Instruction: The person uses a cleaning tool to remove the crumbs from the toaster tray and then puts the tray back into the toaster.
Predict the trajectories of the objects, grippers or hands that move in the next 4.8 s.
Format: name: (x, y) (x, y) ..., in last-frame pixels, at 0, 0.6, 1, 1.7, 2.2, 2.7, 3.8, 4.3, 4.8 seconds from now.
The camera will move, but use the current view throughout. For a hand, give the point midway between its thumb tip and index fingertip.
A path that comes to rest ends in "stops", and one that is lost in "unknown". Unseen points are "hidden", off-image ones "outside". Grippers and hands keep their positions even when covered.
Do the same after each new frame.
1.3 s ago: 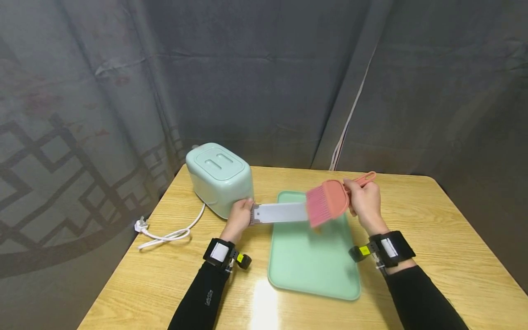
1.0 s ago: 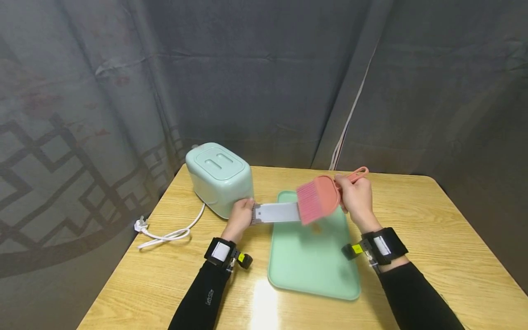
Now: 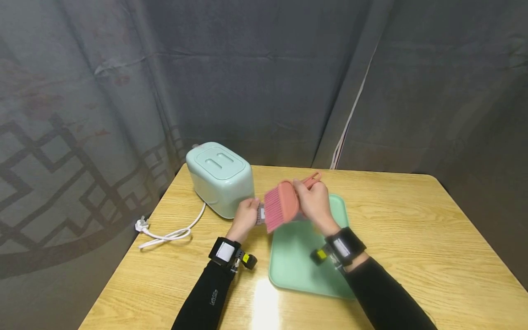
pink hand brush: (285, 202) (302, 203) (316, 203) (331, 201) (324, 195) (288, 200) (308, 201) (315, 201) (318, 202)
metal toaster crumb tray: (262, 214) (274, 213) (282, 213) (282, 213) (282, 213) (265, 216) (280, 214) stops
right hand: (300, 188) (318, 189) (334, 189) (351, 187) (344, 180) (303, 184) (323, 186) (330, 189) (329, 191)

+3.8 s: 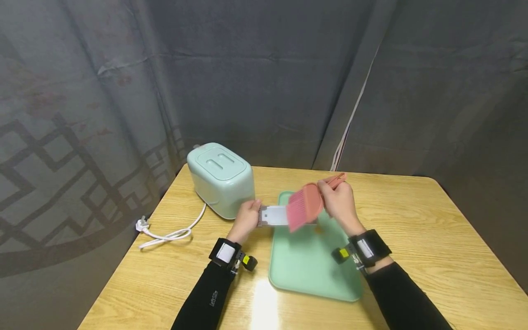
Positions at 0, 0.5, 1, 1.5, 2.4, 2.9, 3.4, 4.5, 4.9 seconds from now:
pink hand brush: (309, 203) (315, 203) (319, 204) (319, 206) (320, 208) (324, 206) (300, 200) (296, 204) (310, 203)
right hand: (324, 187) (330, 190) (329, 192) (330, 192) (335, 192) (340, 189) (315, 182) (308, 190) (324, 190)

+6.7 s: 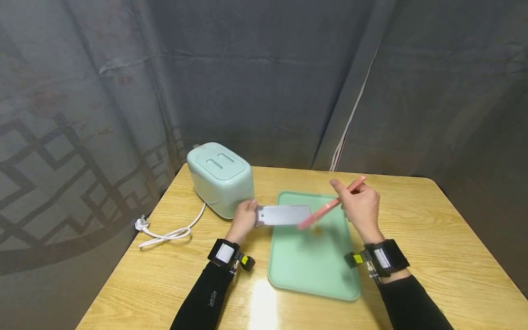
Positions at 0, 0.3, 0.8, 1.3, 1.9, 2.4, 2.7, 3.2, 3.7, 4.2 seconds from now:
pink hand brush: (324, 210) (322, 201) (301, 201) (287, 204) (299, 205) (314, 204) (321, 206) (331, 205) (336, 200) (295, 203)
metal toaster crumb tray: (284, 215) (284, 214) (274, 216) (266, 217) (273, 216) (283, 215) (283, 216) (283, 215) (283, 215) (270, 216)
right hand: (343, 190) (340, 186) (313, 184) (297, 189) (311, 189) (328, 190) (337, 191) (347, 190) (352, 185) (304, 187)

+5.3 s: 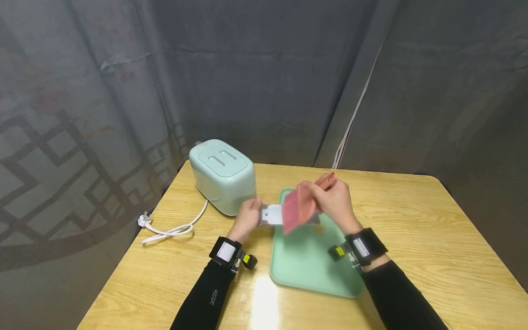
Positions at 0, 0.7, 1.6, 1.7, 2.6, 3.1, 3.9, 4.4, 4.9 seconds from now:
pink hand brush: (301, 204) (320, 204) (324, 207) (325, 208) (323, 200) (293, 204) (307, 206) (323, 205) (331, 205)
right hand: (314, 189) (334, 189) (340, 188) (339, 189) (339, 183) (304, 188) (321, 191) (338, 189) (347, 188)

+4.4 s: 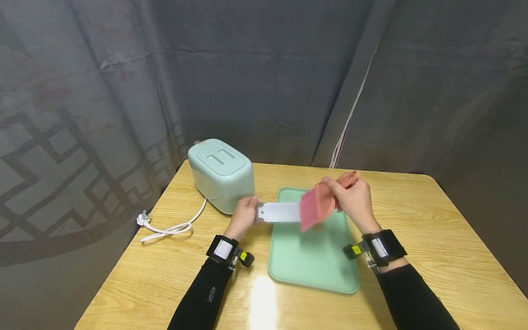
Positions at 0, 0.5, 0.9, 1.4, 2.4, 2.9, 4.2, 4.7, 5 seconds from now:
pink hand brush: (320, 203) (328, 202) (332, 200) (313, 201) (297, 205) (313, 205) (329, 200) (297, 202) (288, 205)
metal toaster crumb tray: (283, 212) (282, 211) (282, 212) (284, 215) (272, 214) (284, 214) (284, 212) (271, 215) (267, 216)
right hand: (335, 186) (344, 186) (347, 183) (328, 186) (309, 189) (327, 188) (344, 181) (311, 185) (300, 189)

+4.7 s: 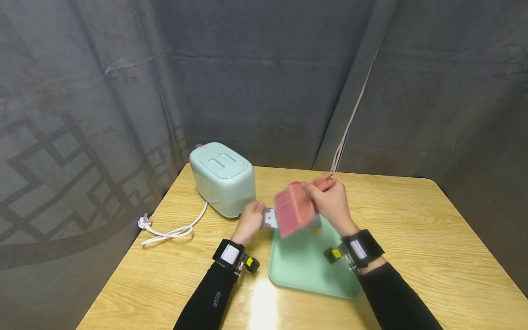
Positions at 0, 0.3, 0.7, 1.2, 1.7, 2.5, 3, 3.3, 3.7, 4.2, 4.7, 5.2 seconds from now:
pink hand brush: (298, 205) (289, 208) (299, 208) (312, 208) (327, 206) (336, 202) (314, 205) (300, 207) (290, 205) (302, 205) (324, 205) (334, 204)
metal toaster crumb tray: (271, 218) (267, 219) (274, 217) (284, 217) (286, 216) (285, 216) (281, 216) (273, 217) (266, 219) (275, 216) (286, 216) (285, 216)
right hand: (312, 188) (300, 192) (311, 192) (325, 191) (342, 189) (352, 185) (326, 179) (314, 184) (304, 185) (317, 186) (341, 184) (353, 185)

